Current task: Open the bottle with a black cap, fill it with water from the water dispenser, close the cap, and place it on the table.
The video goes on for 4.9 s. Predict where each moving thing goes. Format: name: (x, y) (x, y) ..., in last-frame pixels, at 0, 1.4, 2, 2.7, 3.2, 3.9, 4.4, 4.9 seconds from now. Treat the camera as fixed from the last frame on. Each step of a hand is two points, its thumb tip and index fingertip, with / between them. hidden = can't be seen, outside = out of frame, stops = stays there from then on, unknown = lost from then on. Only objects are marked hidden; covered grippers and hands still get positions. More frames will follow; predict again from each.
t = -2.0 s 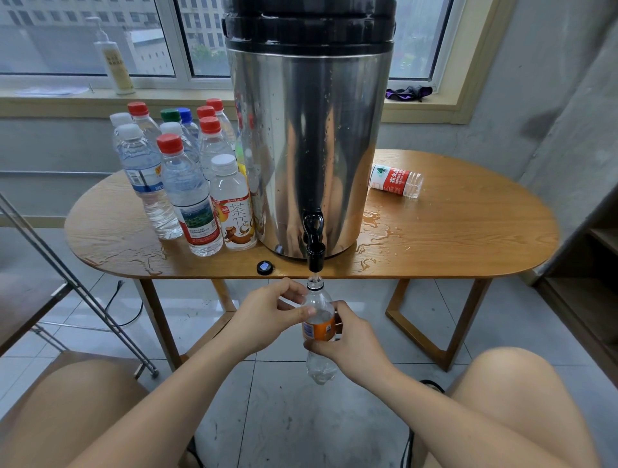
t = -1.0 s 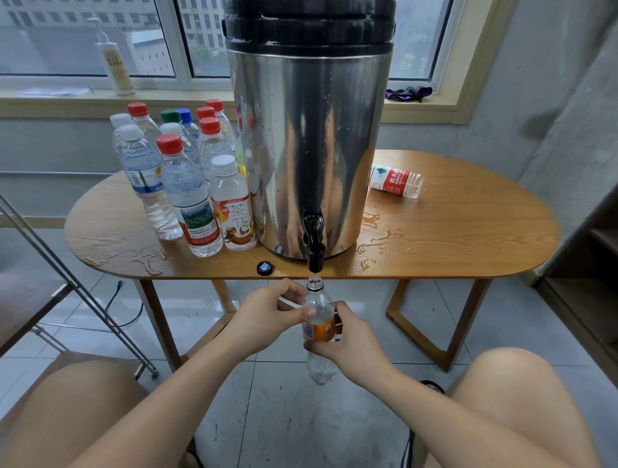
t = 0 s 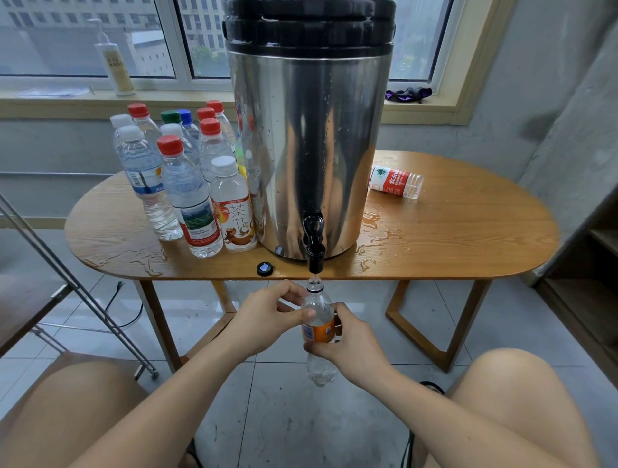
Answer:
black bottle cap: (265, 269) (265, 269) (265, 269) (265, 269) (265, 269) (265, 269) (264, 269) (295, 289)
left hand: (314, 308)/(308, 294) (314, 308)/(309, 294) (309, 293)/(303, 281) (306, 225)/(305, 223) (308, 221)/(311, 225) (287, 234)/(287, 227) (267, 278)/(274, 262) (298, 296)/(301, 280)

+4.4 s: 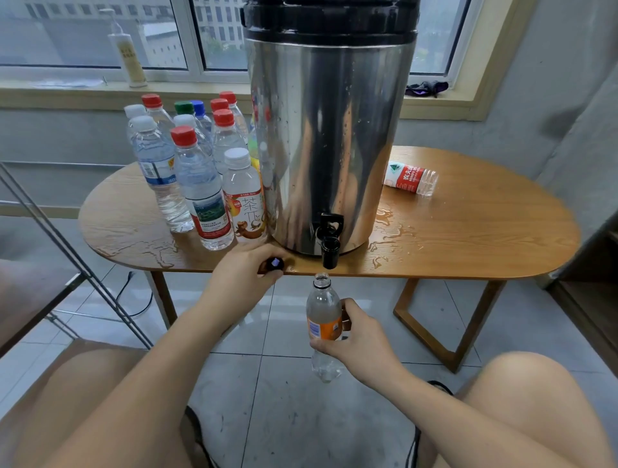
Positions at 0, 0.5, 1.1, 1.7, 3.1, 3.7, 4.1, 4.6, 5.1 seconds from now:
clear bottle with orange label: (324, 328) (321, 333) (320, 339) (320, 342) (320, 338) (320, 338) (321, 338) (325, 337) (324, 345)
black bottle cap: (275, 263) (306, 284) (301, 288) (298, 291) (301, 291) (300, 292) (302, 292) (303, 289) (306, 298)
left hand: (277, 272)/(285, 257) (310, 291)/(312, 275) (312, 296)/(305, 283) (311, 298)/(296, 292) (302, 305)/(318, 273) (306, 312)/(317, 276) (308, 301)/(315, 284) (307, 293)/(310, 281) (295, 296)/(320, 291)
right hand: (310, 339)/(329, 315) (306, 348)/(323, 315) (305, 354)/(321, 314) (306, 359)/(320, 322) (306, 353)/(319, 312) (306, 355)/(318, 312) (308, 356)/(320, 314) (311, 354)/(323, 311) (314, 362)/(321, 314)

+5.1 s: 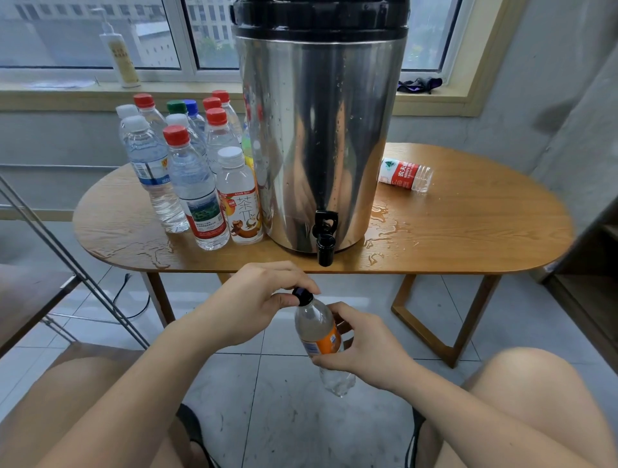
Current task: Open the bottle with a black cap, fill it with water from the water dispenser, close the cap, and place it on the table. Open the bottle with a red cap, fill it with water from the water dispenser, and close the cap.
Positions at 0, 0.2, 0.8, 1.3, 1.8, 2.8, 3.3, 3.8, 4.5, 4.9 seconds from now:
clear bottle with orange label: (322, 343) (322, 344) (302, 278) (261, 223) (244, 197) (242, 188) stops
black bottle cap: (302, 295) (303, 296) (297, 207) (253, 148) (233, 131) (231, 124) stops
clear bottle with red and white label: (401, 174) (401, 174) (401, 174) (401, 174) (401, 174) (402, 180) (419, 214) (408, 275) (324, 349) (322, 359)
red bottle cap: hidden hidden hidden hidden hidden hidden hidden (385, 210) (301, 279) (299, 293)
left hand: (292, 294)/(317, 289) (293, 298)/(315, 277) (305, 329)/(294, 282) (272, 265)/(253, 231) (261, 228)/(234, 203) (259, 238)/(227, 209) (289, 266)/(264, 236) (313, 279)/(297, 253) (302, 286)/(302, 275) (304, 296)/(302, 290)
right hand: (312, 359)/(318, 312) (312, 361)/(318, 314) (287, 296)/(305, 251) (270, 244)/(283, 196) (400, 170)/(402, 174) (402, 193)/(418, 174) (420, 233)/(440, 210) (401, 295)/(419, 282) (323, 388)/(336, 351) (308, 361)/(317, 311)

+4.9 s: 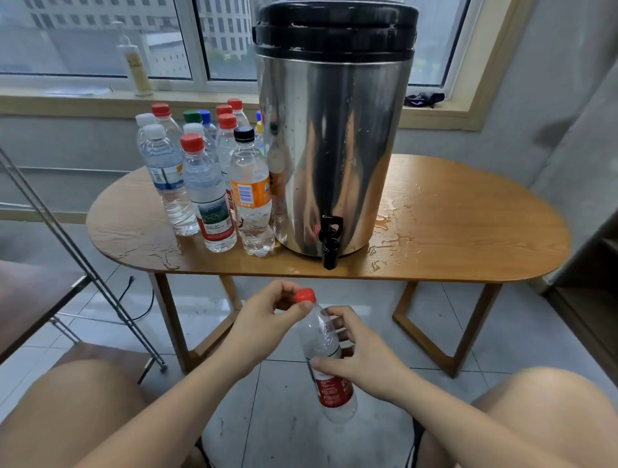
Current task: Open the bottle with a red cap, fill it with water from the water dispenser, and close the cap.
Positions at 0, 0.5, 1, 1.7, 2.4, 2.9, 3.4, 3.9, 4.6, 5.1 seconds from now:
clear bottle with red and white label: (325, 360) (337, 365) (338, 341) (339, 339) (336, 334) (337, 326) (337, 323) (337, 324) (334, 325) (332, 329)
red bottle cap: (304, 296) (302, 308) (300, 314) (297, 295) (282, 262) hidden hidden hidden (281, 263) (281, 263)
left hand: (309, 299)/(307, 293) (300, 311)/(312, 297) (311, 297)/(290, 316) (298, 300)/(303, 284) (290, 267)/(279, 250) (329, 221)/(331, 229) (331, 203)/(325, 235) (320, 209)/(321, 239) (330, 307)/(323, 288) (329, 309)/(322, 291)
right hand: (311, 362)/(321, 314) (316, 365)/(321, 318) (319, 359)/(325, 308) (318, 356)/(327, 308) (320, 335)/(337, 298) (322, 327)/(339, 293) (321, 324)/(339, 290) (318, 326)/(337, 291) (319, 327)/(334, 293) (318, 331)/(331, 295)

